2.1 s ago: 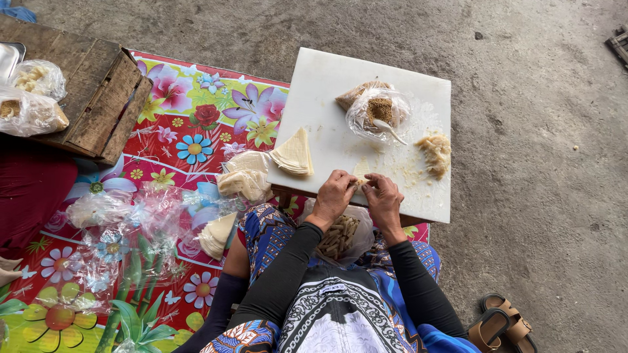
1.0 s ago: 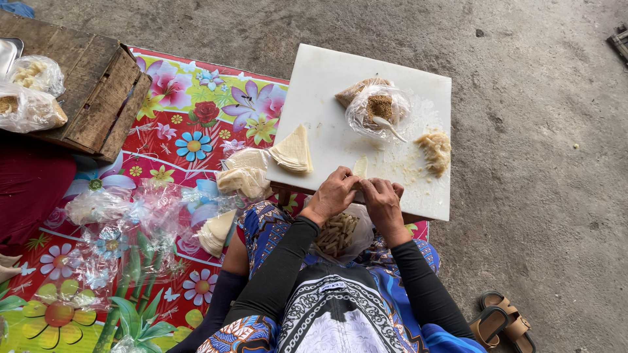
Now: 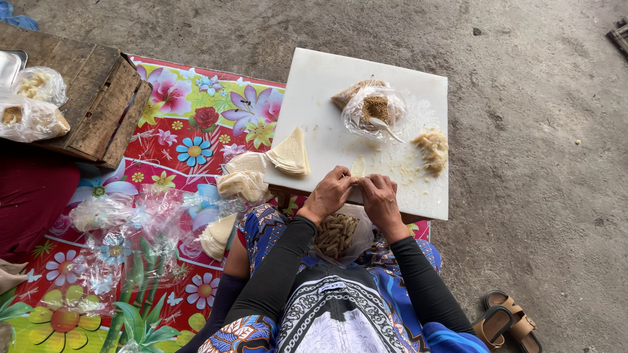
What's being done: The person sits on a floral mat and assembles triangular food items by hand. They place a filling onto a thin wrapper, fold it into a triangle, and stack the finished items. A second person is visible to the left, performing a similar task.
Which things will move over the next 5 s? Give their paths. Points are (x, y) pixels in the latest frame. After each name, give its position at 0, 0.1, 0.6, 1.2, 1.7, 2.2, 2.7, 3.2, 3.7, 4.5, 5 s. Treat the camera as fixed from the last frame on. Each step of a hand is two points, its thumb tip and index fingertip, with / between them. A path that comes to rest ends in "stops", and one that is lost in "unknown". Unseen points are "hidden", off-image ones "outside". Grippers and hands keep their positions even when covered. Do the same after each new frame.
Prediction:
left hand: (351, 189)/(354, 180) (350, 185)/(353, 179) (352, 171)/(351, 168) (353, 178)/(352, 171) (353, 170)/(349, 168) (354, 172)/(349, 168) (352, 168)/(351, 164) (354, 165)/(351, 162) (353, 174)/(352, 170) (353, 159)/(349, 148) (351, 155)/(348, 142)
right hand: (363, 188)/(358, 181) (364, 187)/(359, 179) (361, 176)/(361, 172) (359, 177)/(359, 175) (359, 176)/(360, 172) (361, 173)/(361, 170) (363, 170)/(362, 167) (363, 170)/(363, 168) (363, 178)/(362, 174) (365, 175)/(363, 150) (357, 165)/(358, 159)

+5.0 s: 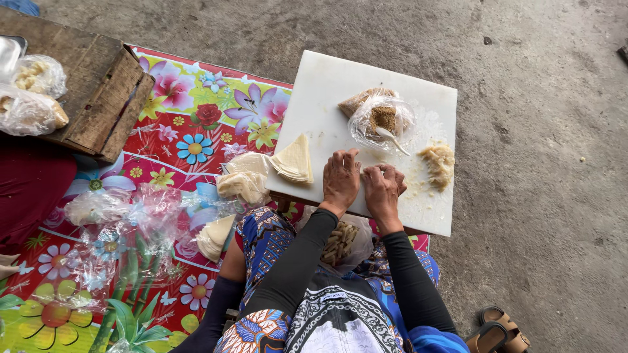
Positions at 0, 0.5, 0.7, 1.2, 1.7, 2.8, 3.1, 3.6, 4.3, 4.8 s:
thin triangular pastry wrapper: hidden hidden hidden hidden (292, 156) (289, 143) (341, 135) (377, 184) (374, 190) (367, 191)
left hand: (358, 164)/(356, 150) (277, 161)/(270, 154) (285, 160)/(273, 156) (280, 150)/(274, 151) (287, 156)/(272, 137) (283, 134)/(275, 137) (336, 130)/(331, 129) (382, 200)/(371, 192) (366, 190)/(360, 181) (357, 187)/(353, 178)
right hand: (364, 174)/(365, 168) (348, 234)/(347, 221) (351, 237)/(350, 224) (354, 240)/(352, 228) (356, 241)/(355, 229) (361, 238)/(361, 227) (368, 236)/(367, 225) (426, 195)/(426, 179) (415, 193)/(402, 178) (377, 189)/(369, 170)

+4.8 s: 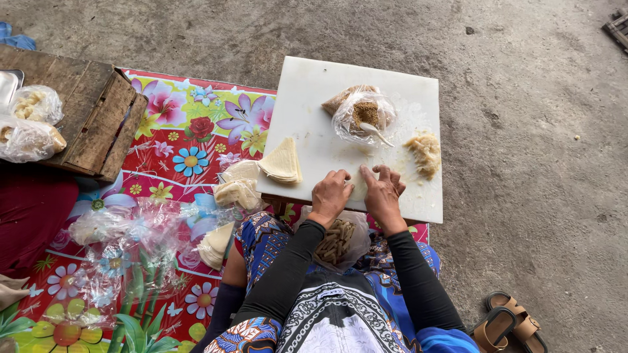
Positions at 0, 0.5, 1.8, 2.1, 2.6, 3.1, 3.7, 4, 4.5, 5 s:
small white plastic spoon: (374, 131) (374, 131) (376, 128) (381, 130) (372, 178) (363, 189) (371, 122) (363, 122) stops
left hand: (352, 186)/(348, 178) (351, 184)/(346, 179) (349, 182)/(347, 181) (348, 182)/(346, 181) (341, 181)/(338, 177) (340, 180)/(338, 177) (338, 174)/(339, 178) (342, 178)/(344, 180) (349, 186)/(347, 182) (347, 189)/(348, 180)
right hand: (372, 186)/(362, 168) (384, 179)/(365, 162) (385, 138)/(385, 134) (393, 139)/(390, 136) (390, 185)/(386, 179) (384, 202)/(375, 190) (384, 130)/(384, 117) (383, 193)/(383, 187) (367, 196)/(370, 191) (371, 198)/(376, 189)

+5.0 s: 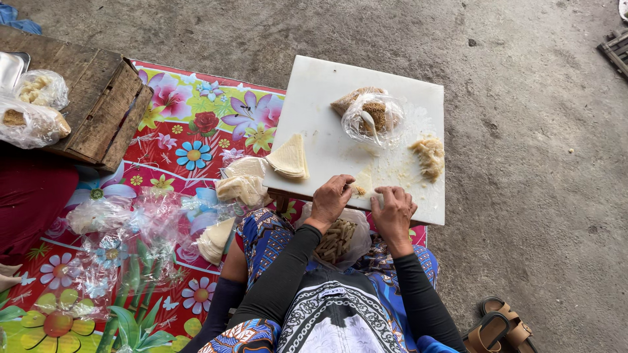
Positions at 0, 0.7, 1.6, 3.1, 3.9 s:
right hand: (374, 200)/(379, 191) (375, 190)/(371, 188) (370, 192)/(368, 185) (363, 197)/(362, 190) (365, 190)/(370, 183)

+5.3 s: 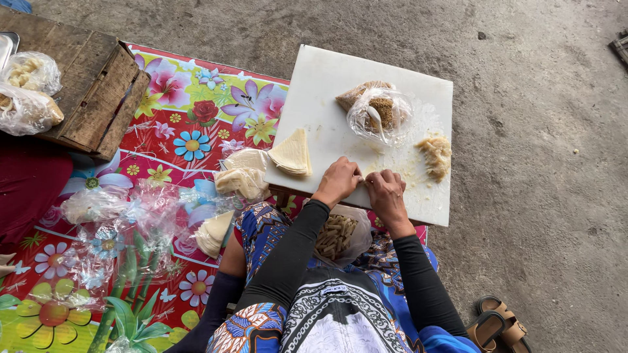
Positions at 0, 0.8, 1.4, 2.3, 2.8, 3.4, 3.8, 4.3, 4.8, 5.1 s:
thin triangular pastry wrapper: (364, 178) (367, 175) (368, 167) (371, 162) (365, 181) (347, 215) hidden hidden hidden hidden
left hand: (360, 178)/(357, 175) (364, 172)/(359, 169) (365, 167)/(361, 163) (370, 156)/(366, 151) (365, 181)/(361, 178) (340, 205)/(333, 202) (283, 156)/(271, 146) (282, 159)/(271, 151) (280, 157)/(275, 153) (278, 149)/(272, 148)
right hand: (367, 182)/(368, 179) (370, 179)/(372, 170) (379, 184)/(375, 165) (371, 169)/(374, 164) (367, 187)/(367, 180) (350, 224)/(354, 217) (349, 226)/(348, 212) (393, 178)/(392, 173) stops

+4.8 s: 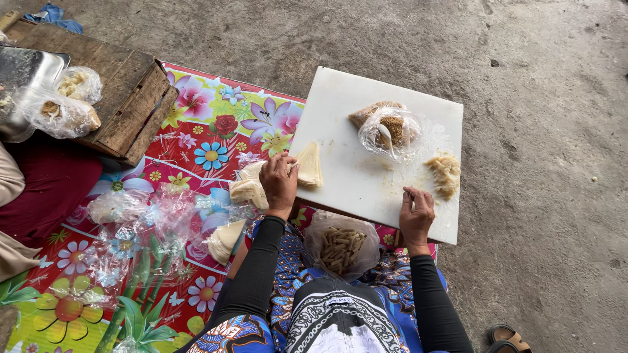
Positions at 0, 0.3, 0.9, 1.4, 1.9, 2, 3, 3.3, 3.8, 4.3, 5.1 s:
thin triangular pastry wrapper: (304, 164) (305, 162) (362, 152) (380, 189) stops
left hand: (297, 166)/(292, 162) (295, 159)/(290, 157) (369, 161)/(366, 163) (384, 199)/(374, 192) (379, 192)/(372, 184) (378, 191)/(372, 183) (375, 190)/(371, 183) (374, 189)/(371, 183) (375, 189)/(371, 183) (370, 186)/(367, 179) (365, 194)/(360, 183)
right hand: (407, 192)/(406, 189) (405, 193)/(405, 190) (403, 194)/(403, 190) (408, 196)/(410, 186) (501, 293)/(515, 290) (478, 310)/(486, 309) outside outside outside/(466, 352) outside (429, 137)/(452, 112)

